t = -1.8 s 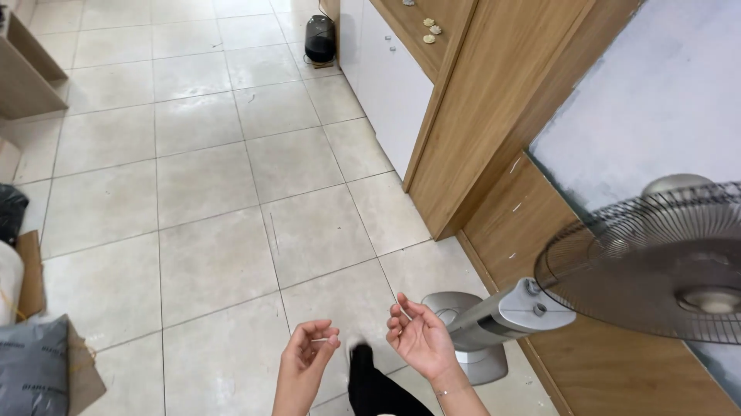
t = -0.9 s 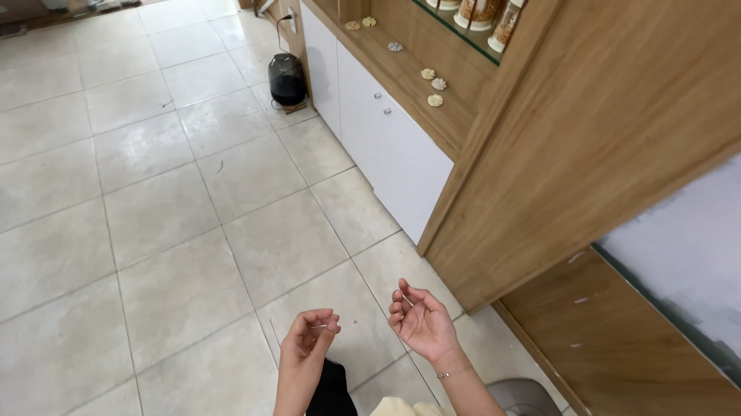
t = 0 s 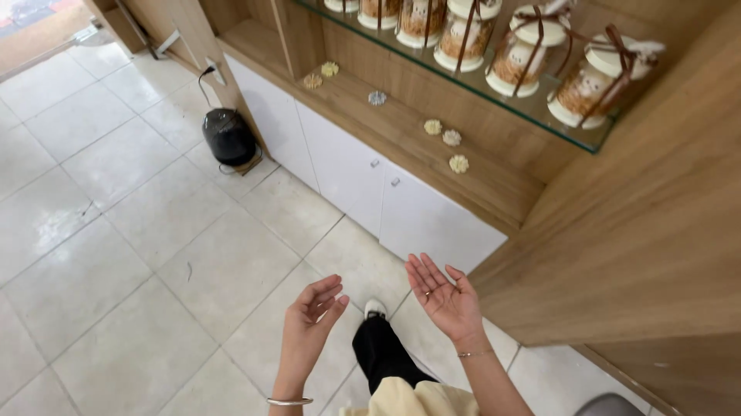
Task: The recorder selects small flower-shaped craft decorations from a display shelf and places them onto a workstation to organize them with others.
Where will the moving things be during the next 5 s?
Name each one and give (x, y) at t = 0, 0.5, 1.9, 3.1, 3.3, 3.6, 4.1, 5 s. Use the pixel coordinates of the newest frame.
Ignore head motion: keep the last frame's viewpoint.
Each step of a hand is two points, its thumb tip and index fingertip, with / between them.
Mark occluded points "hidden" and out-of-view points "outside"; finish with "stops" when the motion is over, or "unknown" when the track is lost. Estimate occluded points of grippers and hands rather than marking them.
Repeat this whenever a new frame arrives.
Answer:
pale blue and white daisy decoration: (376, 98) (376, 98) (383, 107) (332, 189) (318, 283) (295, 390) outside outside
left hand: (342, 300)/(336, 280) (348, 170)/(340, 156) (381, 119)/(390, 103) (327, 218)/(357, 195) (293, 294)/(342, 283) (269, 372)/(330, 389) outside outside
right hand: (446, 267)/(423, 254) (423, 148)/(398, 143) (355, 150)/(364, 141) (343, 262)/(362, 233) (313, 342)/(351, 317) outside outside outside

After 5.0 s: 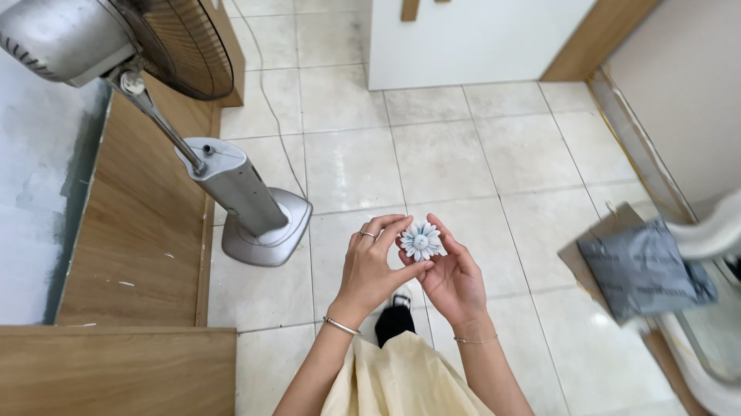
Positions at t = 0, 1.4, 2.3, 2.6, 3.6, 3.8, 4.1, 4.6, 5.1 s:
pale blue and white daisy decoration: (420, 240) outside outside outside outside outside outside outside outside
left hand: (426, 267)/(410, 221) outside outside outside outside outside outside outside outside
right hand: (451, 238)/(428, 216) outside outside outside outside outside outside outside outside

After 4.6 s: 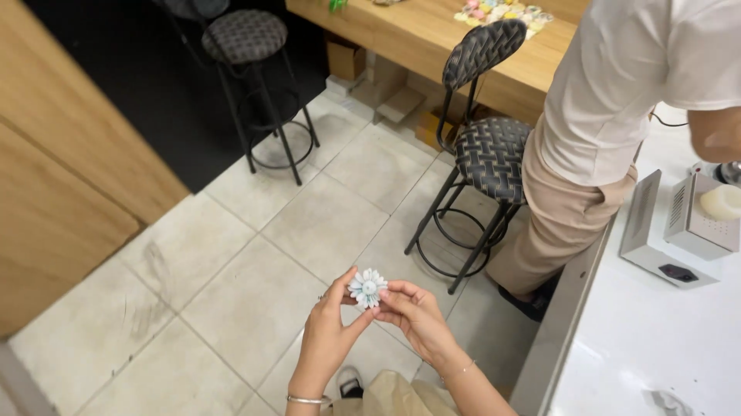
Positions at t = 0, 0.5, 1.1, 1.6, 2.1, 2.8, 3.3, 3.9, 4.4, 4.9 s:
pale blue and white daisy decoration: (368, 288) (354, 184) (370, 73) (411, 40) (442, 6) (499, 28) (513, 40) (511, 39) (511, 37) (516, 16)
left hand: (377, 307)/(354, 264) (359, 204)/(346, 175) (366, 86)/(350, 65) (395, 36)/(397, 30) (409, 10)/(413, 9) outside outside outside outside outside
right hand: (387, 289)/(381, 285) (371, 198)/(367, 197) (383, 84)/(379, 87) (420, 52)/(416, 57) (446, 19)/(444, 21) (500, 35)/(499, 43) (517, 47)/(518, 53) (513, 46)/(516, 52) (514, 45)/(516, 50) (495, 20)/(488, 24)

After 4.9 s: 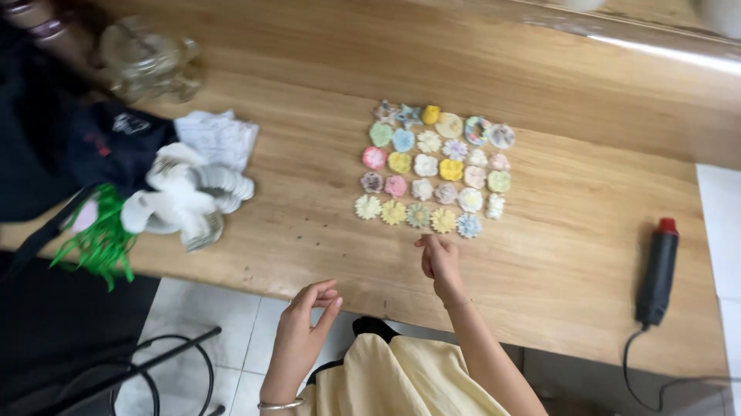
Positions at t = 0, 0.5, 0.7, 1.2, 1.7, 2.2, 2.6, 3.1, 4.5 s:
left hand: (337, 303)/(330, 283) outside outside outside outside outside outside outside outside
right hand: (433, 235)/(422, 245) (227, 390)/(226, 398) outside outside outside outside outside outside unknown

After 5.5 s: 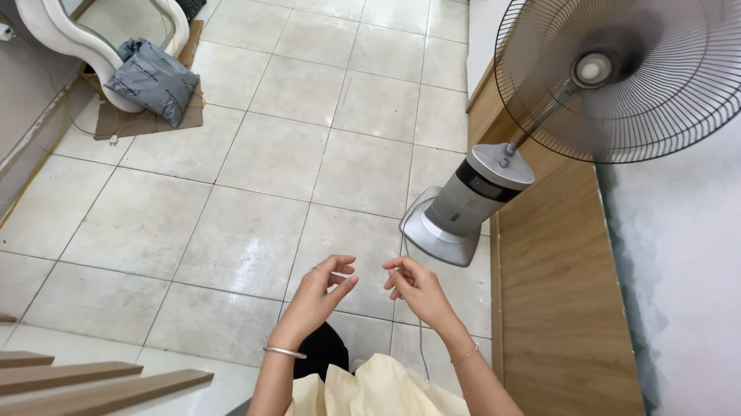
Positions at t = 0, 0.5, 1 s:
left hand: (355, 278)/(352, 260) (328, 108)/(330, 102) (338, 39)/(340, 42)
right hand: (391, 272)/(384, 270) (375, 136)/(370, 136) (383, 51)/(379, 53)

